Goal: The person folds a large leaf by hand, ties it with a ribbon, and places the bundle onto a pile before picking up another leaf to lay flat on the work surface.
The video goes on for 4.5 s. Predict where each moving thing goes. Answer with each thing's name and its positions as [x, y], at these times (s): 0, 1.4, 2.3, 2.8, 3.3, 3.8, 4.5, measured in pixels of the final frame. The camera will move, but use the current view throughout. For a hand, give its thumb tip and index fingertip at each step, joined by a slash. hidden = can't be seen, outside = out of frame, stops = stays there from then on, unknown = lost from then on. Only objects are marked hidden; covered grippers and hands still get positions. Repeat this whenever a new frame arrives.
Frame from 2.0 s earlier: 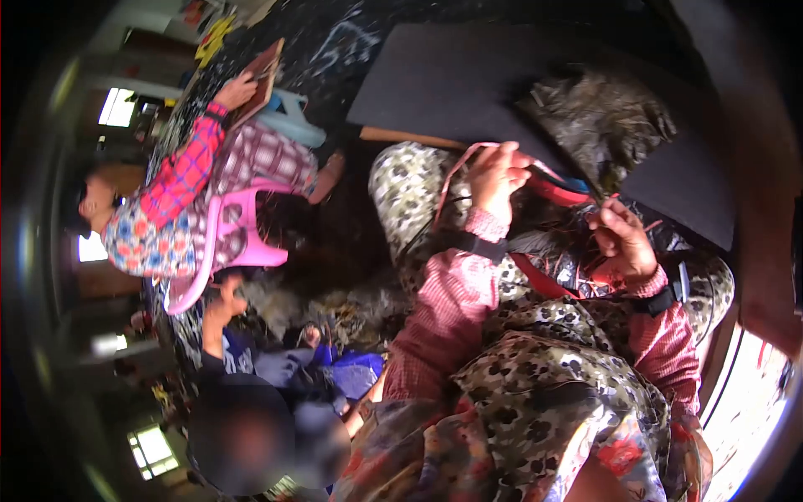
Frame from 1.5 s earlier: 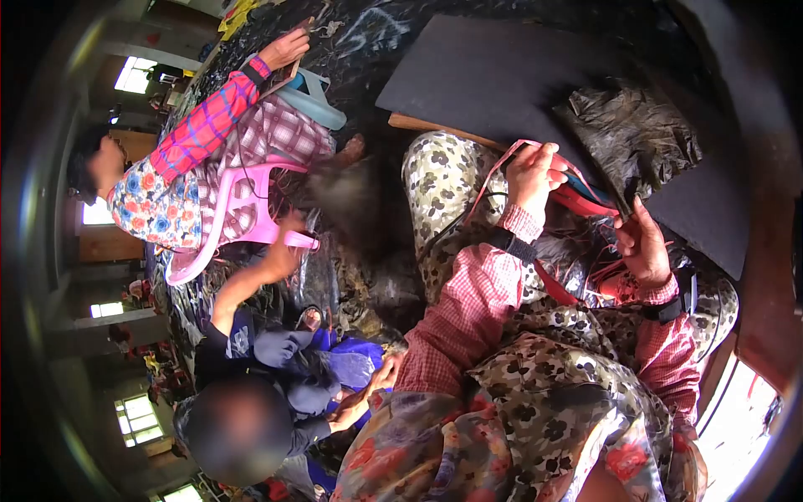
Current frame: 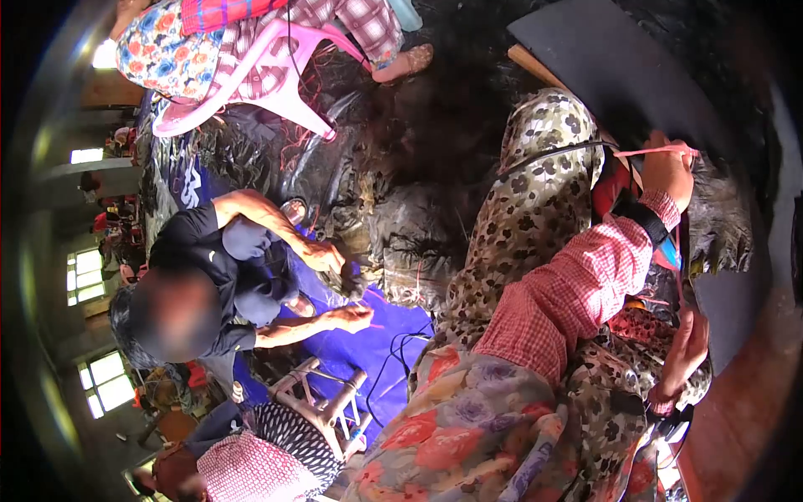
folded dark olive leaf: [718, 220] [750, 227] [725, 225] [724, 217] [699, 221] stops
thin red ribbon: [678, 153] [716, 210] [758, 186] [751, 184] [727, 186] [724, 173] [736, 311]
left hand: [685, 157]/[684, 156] [702, 161]/[694, 158] [705, 233]/[713, 234] [730, 200]/[727, 192] [703, 190]/[709, 183] [699, 128]/[699, 131] [744, 167]/[740, 166]
right hand: [688, 315]/[690, 309] [745, 271]/[748, 263] [700, 292]/[710, 287] [718, 291]/[719, 293] [732, 298]/[732, 297] [734, 297]/[733, 297] [761, 323]/[763, 303]

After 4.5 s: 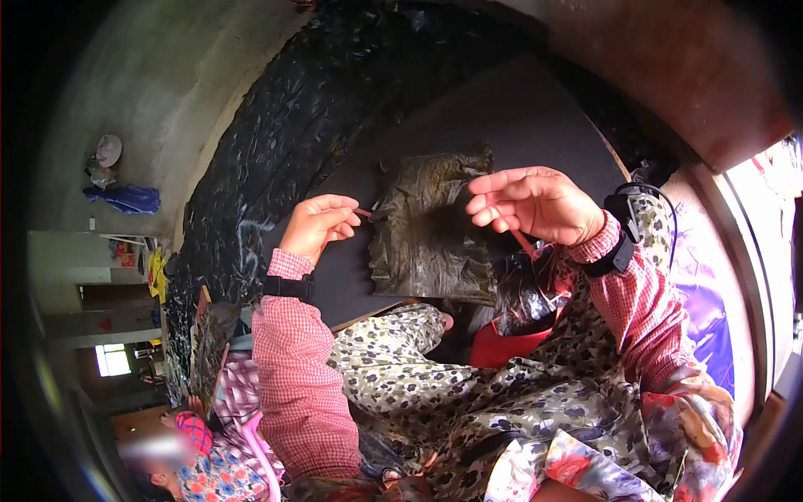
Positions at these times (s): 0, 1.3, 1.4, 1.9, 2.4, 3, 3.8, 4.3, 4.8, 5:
thin red ribbon: [502, 223] [496, 186] [487, 186] [362, 215] [363, 195] [363, 197] [384, 218] [390, 215] [357, 194] [360, 187]
left hand: [347, 210]/[353, 204] [353, 233]/[358, 227] [356, 232]/[361, 228] [350, 221]/[354, 214] [330, 210]/[330, 202] [366, 214]/[377, 209] [366, 211]/[367, 213] [369, 204]/[375, 204] [375, 212]/[384, 205] [368, 212]/[378, 205]
right hand: [505, 192]/[476, 191] [516, 172]/[511, 171] [505, 176]/[496, 173] [372, 209]/[375, 212] [360, 197]/[366, 207] [370, 205]/[374, 197] [394, 219]/[398, 211] [394, 208]/[398, 201] [358, 210]/[361, 200] [361, 200]/[365, 192]

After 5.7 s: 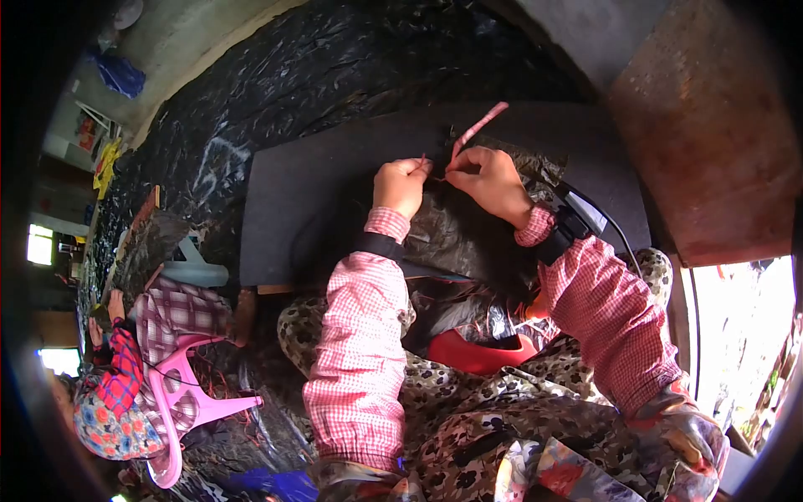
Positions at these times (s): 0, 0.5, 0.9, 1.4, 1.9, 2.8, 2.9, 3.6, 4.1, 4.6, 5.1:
thin red ribbon: [447, 169] [448, 178] [420, 172] [444, 180] [447, 191] [443, 189] [444, 192] [516, 198] stops
left hand: [432, 165]/[434, 163] [427, 175]/[427, 168] [426, 176]/[421, 176] [435, 191]/[439, 186] [438, 194]/[441, 190] [425, 180]/[426, 178] [424, 180]/[425, 178] [465, 212]/[461, 173] [512, 238]/[518, 225] [508, 252]/[520, 226] [530, 264]/[534, 223]
right hand: [452, 176]/[454, 170] [445, 188]/[448, 190] [444, 180]/[444, 181] [439, 183]/[440, 190] [456, 191]/[451, 183] [457, 197]/[460, 192] [461, 206]/[464, 201] [556, 238]/[561, 210] [539, 215]/[533, 202] [541, 238]/[536, 229] [537, 197]/[541, 172]

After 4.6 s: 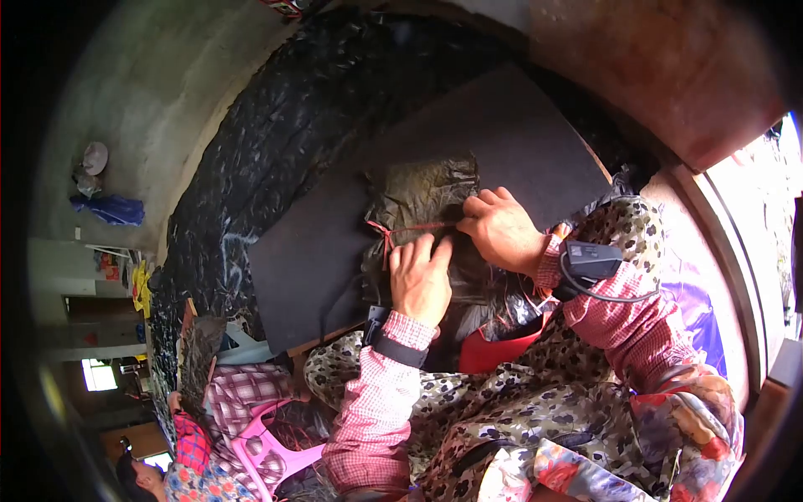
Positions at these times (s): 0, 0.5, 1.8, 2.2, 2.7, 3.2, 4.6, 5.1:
folded dark olive leaf: [427, 223] [427, 223] [419, 230] [418, 237] stops
left hand: [444, 265]/[447, 236] [478, 264]/[465, 224] [379, 283]/[363, 268] [366, 261]/[362, 244] [395, 214]/[385, 184] [402, 235]/[395, 199] [400, 310]/[391, 298] [413, 288]/[431, 296]
right hand: [475, 237]/[469, 230] [454, 200]/[450, 172] [463, 296]/[442, 278] [444, 276]/[431, 253] [431, 217]/[418, 181] [440, 223]/[429, 192] [459, 284]/[453, 271] [465, 242]/[462, 229]

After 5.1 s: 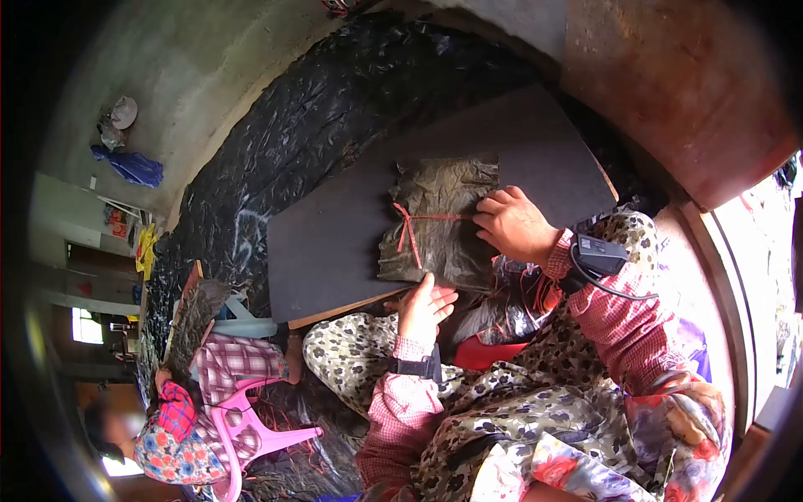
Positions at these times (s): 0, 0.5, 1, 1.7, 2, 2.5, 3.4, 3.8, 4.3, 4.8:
folded dark olive leaf: [442, 222] [424, 227] [396, 220] [225, 324] [227, 344] [237, 440] [451, 460] [444, 454] [435, 459] [435, 459]
thin red ribbon: [417, 217] [402, 215] [381, 202] [212, 293] [213, 337] [224, 407] [452, 451] [445, 446] stops
left hand: [426, 273]/[440, 285] [392, 269]/[398, 273] [365, 242]/[365, 233] [194, 319]/[195, 307] [190, 336]/[188, 320] [227, 435]/[224, 427] [440, 478]/[433, 474] [443, 482]/[436, 478] [387, 476]/[383, 472] [347, 407]/[344, 402]
right hand: [481, 234]/[480, 222] [486, 220]/[486, 210] [472, 223]/[470, 211] [466, 222]/[462, 213] [436, 234]/[435, 224] [460, 225]/[457, 217] [459, 210]/[454, 195] [466, 213]/[462, 197] [481, 205]/[478, 190] [546, 227]/[547, 216]

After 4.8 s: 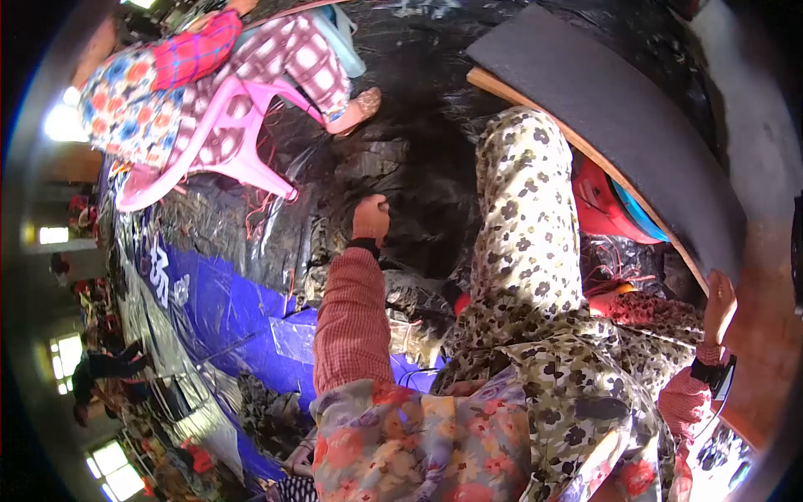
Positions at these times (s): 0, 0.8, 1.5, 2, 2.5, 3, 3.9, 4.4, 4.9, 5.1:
long dark olive leaf: [395, 220] [364, 186] [289, 69] [459, 25] [461, 21] [631, 111] [716, 207] [712, 205] [746, 177] [759, 196]
left hand: [384, 205]/[384, 197] [298, 131]/[297, 128] unknown
right hand: [716, 277]/[716, 272] [699, 268]/[699, 265] [702, 258]/[701, 257] [473, 18]/outside unknown

